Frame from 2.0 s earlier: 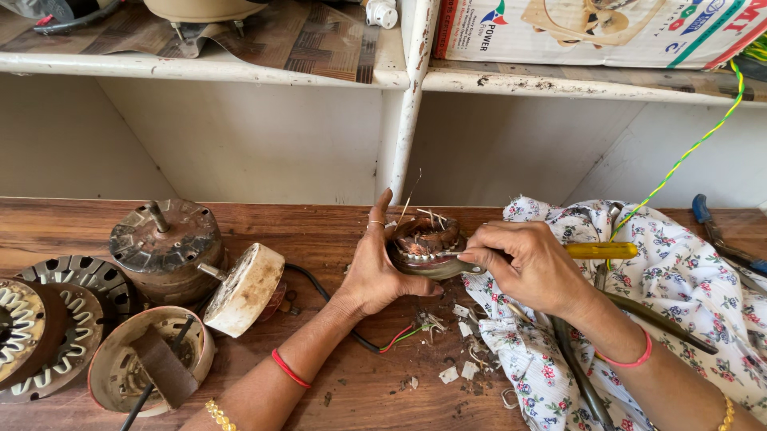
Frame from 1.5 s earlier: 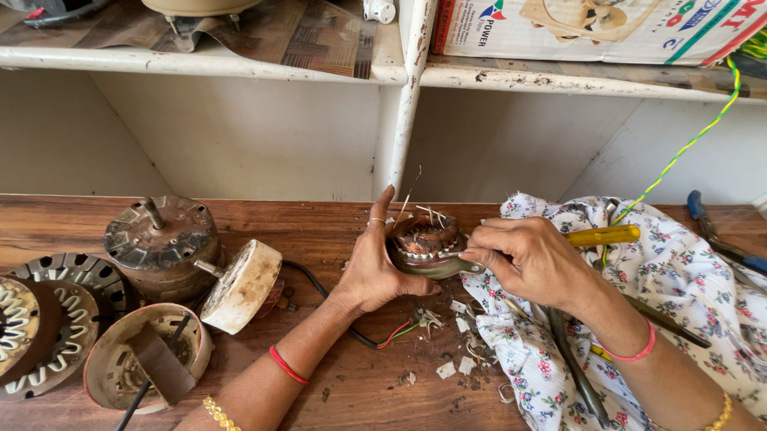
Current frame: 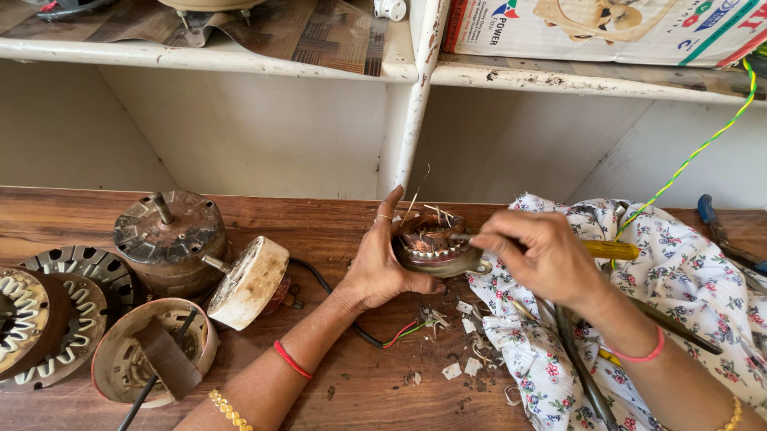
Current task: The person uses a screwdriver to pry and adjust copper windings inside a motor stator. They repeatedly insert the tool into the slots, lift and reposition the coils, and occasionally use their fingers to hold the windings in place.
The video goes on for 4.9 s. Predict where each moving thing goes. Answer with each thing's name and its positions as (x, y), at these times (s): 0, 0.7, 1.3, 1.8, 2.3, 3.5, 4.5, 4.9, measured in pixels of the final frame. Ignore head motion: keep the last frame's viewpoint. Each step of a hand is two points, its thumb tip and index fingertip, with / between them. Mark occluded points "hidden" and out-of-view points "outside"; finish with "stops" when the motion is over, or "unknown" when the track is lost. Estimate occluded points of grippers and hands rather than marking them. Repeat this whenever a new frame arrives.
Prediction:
yellow-handled screwdriver: (587, 249) (584, 271) stops
motor stator with copper windings: (433, 247) (433, 257) (433, 258) (438, 257) (437, 257) (442, 255) stops
left hand: (437, 290)/(396, 186) (437, 300)/(405, 189) (442, 303)/(409, 194) stops
right hand: (477, 241)/(475, 244) (465, 275)/(447, 263) (458, 277)/(447, 257) (463, 270)/(449, 251) (452, 265)/(463, 259) (452, 262)/(470, 221) (450, 264)/(485, 207) (482, 245)/(503, 189)

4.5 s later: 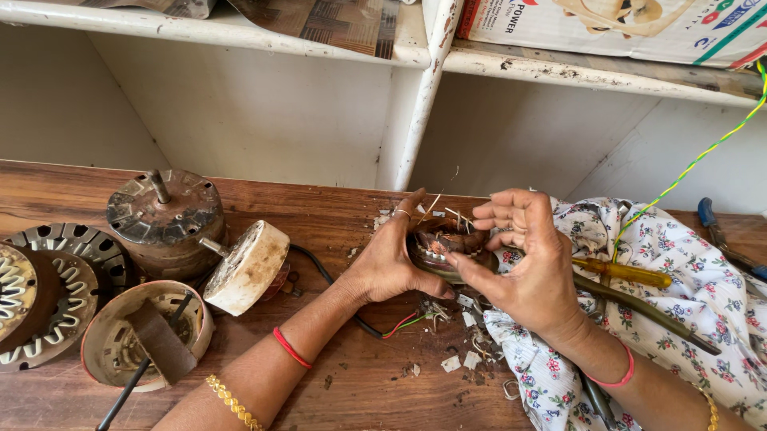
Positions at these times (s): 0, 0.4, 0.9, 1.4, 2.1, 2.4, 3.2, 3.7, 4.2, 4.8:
yellow-handled screwdriver: (599, 267) (599, 267) (599, 267) (634, 226) (624, 258) (624, 266) (606, 272) (626, 275) hidden hidden
right hand: (456, 256)/(496, 199) (490, 239)/(515, 181) (506, 253)/(510, 246) (499, 245)/(489, 234) (480, 254)/(486, 250) (476, 252)/(485, 253) (471, 260)/(480, 258) (504, 217)/(508, 219) (467, 264)/(469, 252) (454, 264)/(467, 259)

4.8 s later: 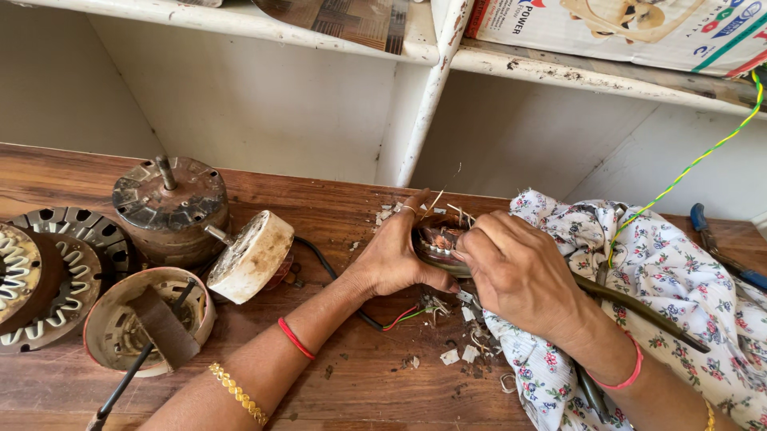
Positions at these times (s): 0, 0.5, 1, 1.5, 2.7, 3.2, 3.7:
right hand: (461, 256)/(474, 252) (467, 252)/(481, 244) (484, 261)/(487, 245) (467, 254)/(489, 247) (469, 259)/(486, 231) (471, 250)/(482, 231) (466, 250)/(479, 232)

